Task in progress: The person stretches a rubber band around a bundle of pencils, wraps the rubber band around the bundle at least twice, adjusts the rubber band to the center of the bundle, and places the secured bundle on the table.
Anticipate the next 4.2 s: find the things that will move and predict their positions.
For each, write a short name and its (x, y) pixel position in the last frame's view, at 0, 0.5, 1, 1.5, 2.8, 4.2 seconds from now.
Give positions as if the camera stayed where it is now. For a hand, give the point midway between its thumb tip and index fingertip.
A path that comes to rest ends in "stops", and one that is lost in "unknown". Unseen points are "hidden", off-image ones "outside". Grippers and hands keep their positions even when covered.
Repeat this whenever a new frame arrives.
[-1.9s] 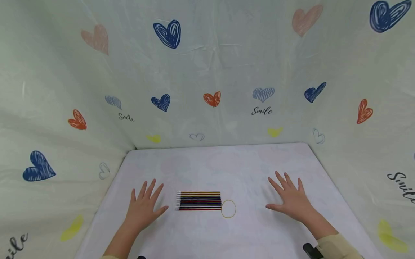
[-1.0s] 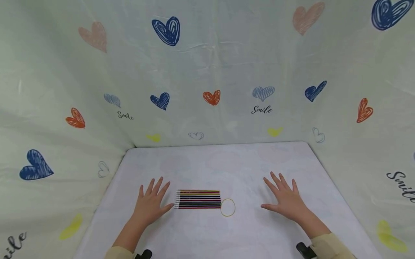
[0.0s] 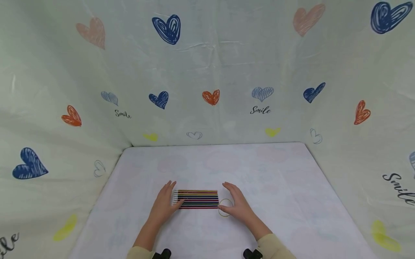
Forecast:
left hand: (176, 194) (179, 196) (177, 192) (179, 192) (179, 196) (184, 205)
right hand: (219, 197) (206, 197) (202, 198) (202, 198) (199, 198) (197, 206)

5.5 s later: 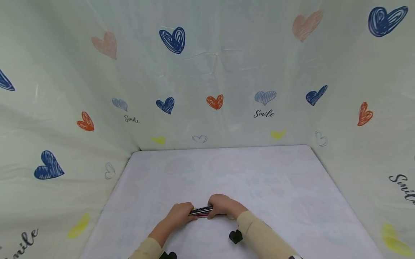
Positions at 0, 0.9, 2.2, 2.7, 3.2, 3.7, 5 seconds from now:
bundle of colored pencils: (200, 212) (208, 193) (210, 202) (214, 205) (212, 200) stops
left hand: (192, 219) (196, 201) (202, 216) (208, 221) (206, 212) (204, 209) (209, 207)
right hand: (207, 217) (219, 204) (225, 205) (225, 211) (219, 199) (223, 188) (223, 199)

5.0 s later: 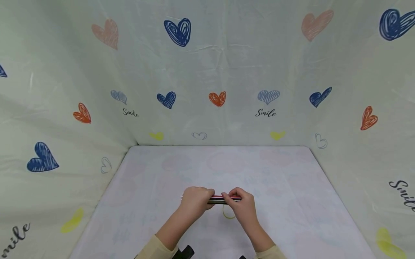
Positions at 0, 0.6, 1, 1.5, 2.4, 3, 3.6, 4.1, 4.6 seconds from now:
bundle of colored pencils: (213, 199) (209, 200) (203, 201) (211, 203) (204, 204) (197, 207) stops
yellow rubber band: (229, 211) (229, 211) (229, 211) (229, 211) (229, 211) (229, 211) (233, 210) (245, 208) (248, 209)
left hand: (209, 205) (202, 206) (198, 207) (206, 208) (201, 209) (192, 214) stops
right hand: (223, 198) (226, 203) (233, 198) (228, 194) (229, 201) (230, 212) (235, 213) (243, 212) (248, 208)

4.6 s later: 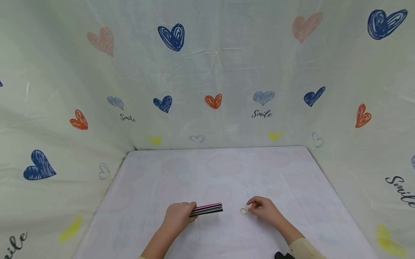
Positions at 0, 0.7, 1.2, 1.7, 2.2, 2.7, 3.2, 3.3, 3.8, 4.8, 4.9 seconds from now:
bundle of colored pencils: (196, 211) (197, 209) (196, 209) (198, 206) (206, 206) (206, 204) (205, 197) (203, 195) (206, 198) (211, 206) (209, 203)
yellow rubber band: (246, 210) (248, 206) (246, 203) (242, 200) (233, 202) (232, 200) (230, 198) (227, 199) (227, 206) (230, 211) (230, 209)
left hand: (192, 219) (192, 216) (192, 215) (195, 212) (202, 213) (200, 208) (201, 202) (200, 200) (204, 207) (208, 214) (207, 212)
right hand: (247, 209) (244, 200) (241, 203) (232, 203) (223, 205) (224, 204) (221, 211) (222, 217) (218, 229) (221, 229) (222, 229)

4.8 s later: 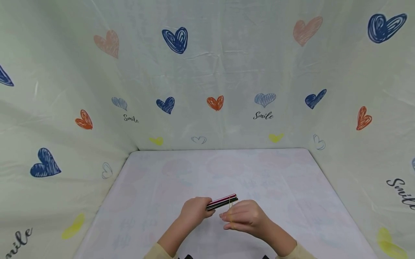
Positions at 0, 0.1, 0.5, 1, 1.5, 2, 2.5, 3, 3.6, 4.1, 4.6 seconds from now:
bundle of colored pencils: (212, 206) (210, 203) (212, 205) (211, 202) (208, 203) (206, 199) (206, 196) (206, 199) (206, 199) (211, 206) (211, 209)
yellow rubber band: (231, 209) (231, 207) (229, 209) (228, 209) (230, 206) (231, 201) (229, 200) (228, 202) (232, 195) (238, 200) (234, 206)
left hand: (209, 214) (208, 212) (210, 214) (209, 211) (207, 211) (203, 206) (204, 203) (203, 204) (203, 205) (208, 210) (208, 213)
right hand: (222, 227) (222, 227) (218, 225) (217, 233) (227, 229) (233, 220) (227, 223) (224, 218) (232, 194) (227, 199) (223, 210)

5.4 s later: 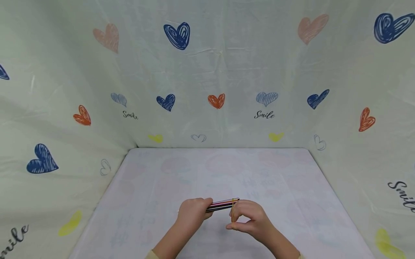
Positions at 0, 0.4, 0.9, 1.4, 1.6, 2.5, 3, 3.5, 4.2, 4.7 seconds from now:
bundle of colored pencils: (211, 207) (209, 207) (211, 207) (212, 213) (212, 208) (212, 204) (212, 209) (211, 207) (215, 195) (214, 195)
yellow rubber band: (233, 210) (235, 207) (233, 208) (230, 212) (234, 204) (239, 198) (237, 209) (236, 207) (242, 195) (238, 192)
left hand: (207, 213) (205, 213) (207, 213) (210, 218) (208, 214) (208, 210) (208, 212) (206, 211) (194, 190) (195, 190)
right hand: (228, 229) (233, 222) (230, 225) (223, 219) (224, 217) (235, 197) (229, 211) (229, 210) (234, 198) (230, 195)

